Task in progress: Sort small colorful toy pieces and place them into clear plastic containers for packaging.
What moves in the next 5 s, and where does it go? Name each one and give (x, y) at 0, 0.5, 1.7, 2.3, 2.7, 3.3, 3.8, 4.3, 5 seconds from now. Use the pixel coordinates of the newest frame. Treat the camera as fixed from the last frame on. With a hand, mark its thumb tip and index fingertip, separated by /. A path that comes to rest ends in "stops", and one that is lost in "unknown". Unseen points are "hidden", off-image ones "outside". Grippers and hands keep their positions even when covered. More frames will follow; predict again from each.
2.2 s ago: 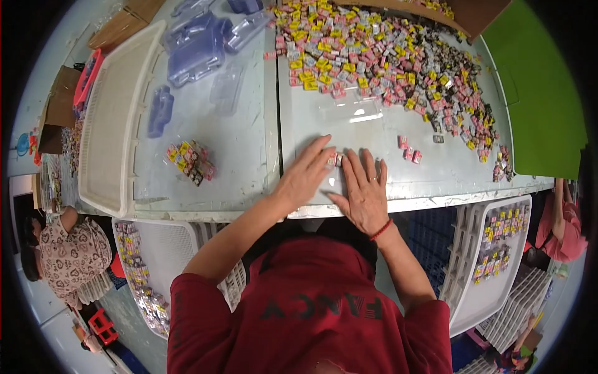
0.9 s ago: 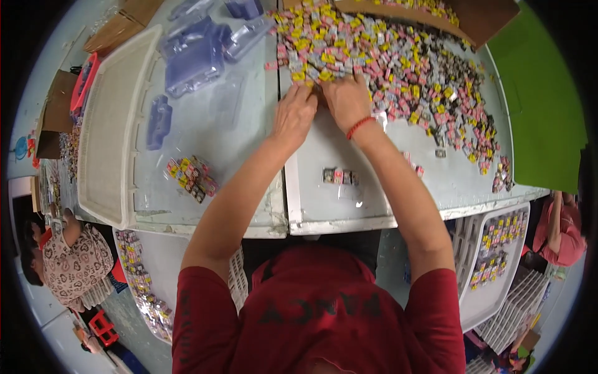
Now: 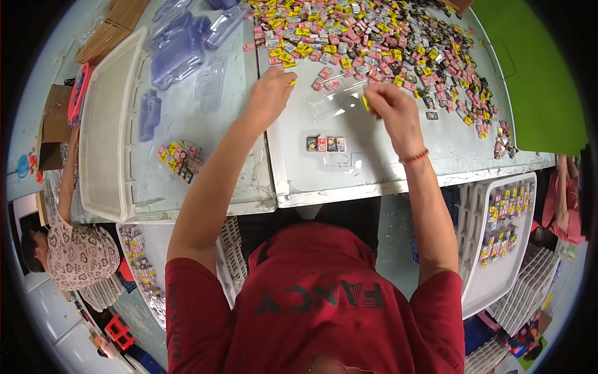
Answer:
small yellow toy piece: (292, 82) (354, 144) (352, 144) (351, 144) (349, 145) (343, 137) stops
small yellow toy piece: (366, 102) (362, 144) (357, 145) (356, 145) (358, 146) (354, 142) stops
small black toy piece: (432, 116) (432, 116) (432, 116) (432, 116) (432, 116) (432, 116) (432, 116) (431, 113) (370, 135)
left hand: (289, 87)/(292, 76) (351, 150)/(355, 139) (319, 154)/(319, 134) (321, 153)/(319, 136) (321, 146)/(321, 136) (342, 157)/(348, 145) (331, 143)/(337, 129) (314, 155)/(311, 130) (341, 168)/(345, 124)
right hand: (364, 94)/(361, 88) (367, 148)/(368, 139) (355, 153)/(357, 139) (355, 152)/(357, 139) (358, 151)/(359, 138) (398, 160)/(400, 153) (408, 145)/(414, 131) (431, 124)/(434, 111) (375, 141)/(377, 134)

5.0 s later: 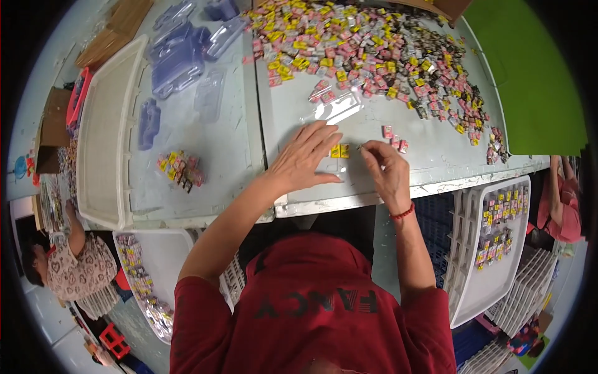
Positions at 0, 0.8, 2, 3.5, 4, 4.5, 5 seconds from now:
small black toy piece: (361, 148) (366, 135) (351, 152) hidden hidden (346, 145) (346, 145)
small pink toy piece: (387, 132) hidden hidden hidden (372, 142) (366, 123) (323, 166)
left hand: (333, 181)/(337, 138) (344, 191)/(351, 150) (344, 180)/(342, 141) (359, 145)/(361, 135) (366, 149)/(373, 137) (364, 135)/(362, 128) (321, 175)/(321, 167)
right hand: (366, 153)/(368, 146) (369, 136)/(375, 130) (352, 153)/(361, 152) (380, 145)/(383, 137) (389, 120)/(392, 112) (387, 105)/(388, 99) (334, 170)/(332, 161)

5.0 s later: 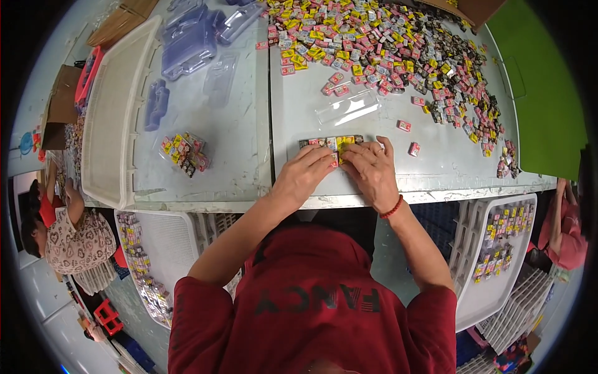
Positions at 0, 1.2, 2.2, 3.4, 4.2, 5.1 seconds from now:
clear blister pack with a row of toy pieces: (332, 146) (321, 161) (176, 147) (189, 136) (200, 124) (209, 120)
left hand: (331, 168)/(333, 160) (324, 142)/(320, 140) (184, 148)/(190, 149) (204, 141)/(201, 147) (208, 143)/(195, 132) (208, 136)/(205, 135)
right hand: (345, 164)/(345, 155) (357, 164)/(353, 158) (198, 120)/(204, 106) (199, 118)/(215, 104) (211, 95)/(210, 108) (213, 97)/(211, 105)

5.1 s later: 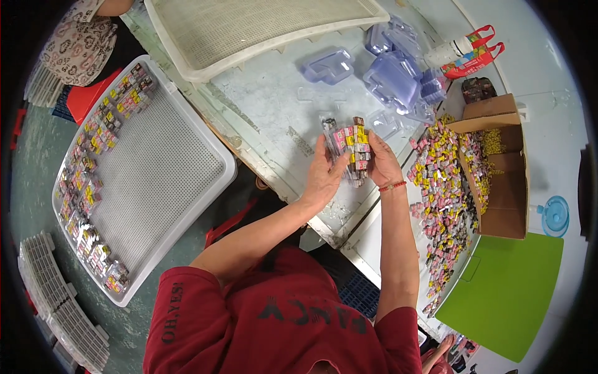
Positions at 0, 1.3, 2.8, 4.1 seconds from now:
clear blister pack with a row of toy pieces: (360, 145) (369, 157) stops
stack of filled blister packs: (340, 148) (339, 161) (108, 211) (105, 220)
left hand: (349, 154)/(326, 135) (336, 150)/(323, 140) (100, 208)/(108, 210) (115, 213)/(117, 207)
right hand: (372, 132)/(358, 130) (358, 150)/(356, 142) (269, 174)/(267, 155) (284, 177)/(282, 158)

